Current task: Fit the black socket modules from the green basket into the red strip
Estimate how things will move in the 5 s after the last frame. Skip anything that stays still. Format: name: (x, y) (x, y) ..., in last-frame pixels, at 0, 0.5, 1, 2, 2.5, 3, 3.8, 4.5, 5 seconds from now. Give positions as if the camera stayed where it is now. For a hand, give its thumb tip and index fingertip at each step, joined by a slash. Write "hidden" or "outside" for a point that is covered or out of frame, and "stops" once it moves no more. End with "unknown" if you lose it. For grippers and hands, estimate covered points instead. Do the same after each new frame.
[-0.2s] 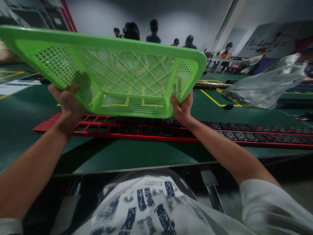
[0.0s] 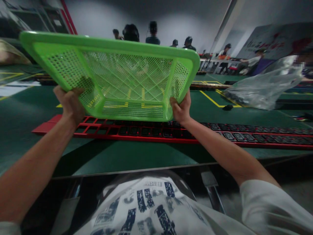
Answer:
left hand: (83, 89)/(75, 83) (86, 91)/(85, 86) (89, 91)/(85, 86) (89, 91)/(86, 86) (92, 91)/(88, 85) (92, 88)/(87, 84) (90, 84)/(84, 85) (87, 86)/(77, 87) (87, 86)/(77, 87)
right hand: (170, 98)/(175, 84) (171, 98)/(174, 87) (171, 97)/(173, 88) (171, 96)/(170, 97) (171, 96)/(171, 99) (171, 95)/(173, 101) (167, 95)/(171, 102) (170, 95)/(177, 107) (170, 94)/(176, 107)

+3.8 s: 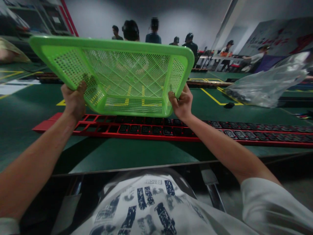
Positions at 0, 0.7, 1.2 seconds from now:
left hand: (89, 82)/(83, 83) (86, 84)/(76, 85) (87, 84)/(76, 85)
right hand: (167, 93)/(171, 100) (170, 93)/(177, 105) (170, 92)/(177, 105)

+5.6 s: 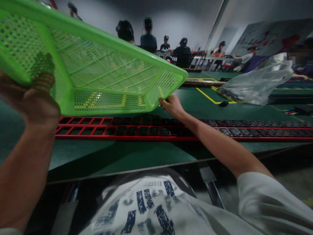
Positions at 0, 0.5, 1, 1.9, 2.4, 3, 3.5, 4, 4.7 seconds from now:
green plastic mesh basket: (100, 70) (104, 72) (123, 84) (129, 88) (131, 98) stops
right hand: (157, 98)/(160, 105) (159, 100)/(161, 106) (165, 97)/(168, 103) (162, 96)/(165, 86) (160, 102)/(159, 95) (159, 103)/(159, 91) (157, 102)/(156, 104) (155, 119)/(155, 122) (156, 119)/(152, 120)

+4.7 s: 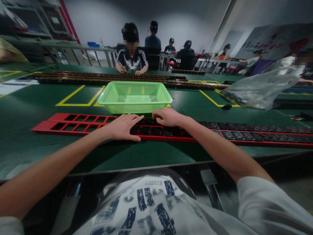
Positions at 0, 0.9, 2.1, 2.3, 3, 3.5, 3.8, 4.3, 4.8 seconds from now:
left hand: (141, 139)/(144, 116) (140, 139)/(143, 116) (140, 135)/(144, 117) (140, 135)/(143, 118) (140, 134)/(143, 119) (139, 136)/(144, 120) (132, 135)/(138, 117) (130, 133)/(135, 121) (128, 132)/(134, 120)
right hand: (158, 119)/(154, 121) (154, 122)/(153, 121) (152, 121)/(151, 121) (152, 121)/(151, 122) (151, 124)/(151, 121) (152, 135)/(149, 120) (152, 135)/(148, 121) (153, 134)/(147, 120) (142, 137)/(139, 115)

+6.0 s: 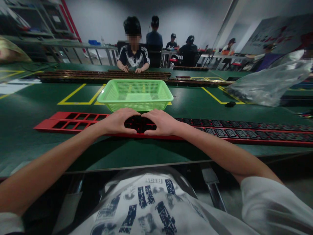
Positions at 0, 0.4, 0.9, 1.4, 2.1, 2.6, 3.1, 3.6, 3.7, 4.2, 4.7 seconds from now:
left hand: (138, 132)/(141, 118) (130, 130)/(137, 114) (130, 132)/(136, 117) (129, 132)/(136, 117) (130, 119)/(135, 117) (130, 120)/(138, 115) (130, 120)/(138, 115) (130, 120)/(135, 115) (129, 120)/(135, 115) (131, 124)/(131, 124) (129, 131)/(134, 124)
right hand: (143, 132)/(140, 118) (143, 133)/(141, 118) (143, 132)/(140, 118) (143, 132)/(140, 118) (144, 129)/(142, 120) (144, 128)/(141, 120) (143, 128)/(142, 120) (150, 119)/(147, 117) (149, 119)/(147, 117) (148, 121)/(145, 118) (144, 123)/(141, 119)

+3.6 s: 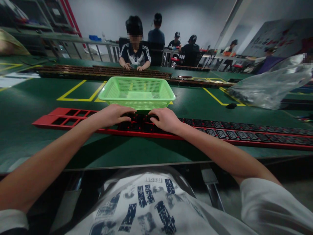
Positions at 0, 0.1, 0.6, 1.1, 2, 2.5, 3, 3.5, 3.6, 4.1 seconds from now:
left hand: (131, 118)/(136, 113) (130, 118)/(135, 113) (132, 123)/(132, 123) (130, 129)/(135, 123) (135, 129)/(136, 125) (133, 132)/(136, 126) (126, 124)/(126, 119) (128, 122)/(128, 119) (130, 122)/(130, 119) (138, 125)/(138, 116)
right hand: (151, 118)/(148, 116) (151, 118)/(148, 115) (149, 119)/(146, 117) (145, 122)/(142, 118) (143, 130)/(142, 124) (143, 131)/(142, 124) (143, 130)/(142, 126) (147, 122)/(147, 121) stops

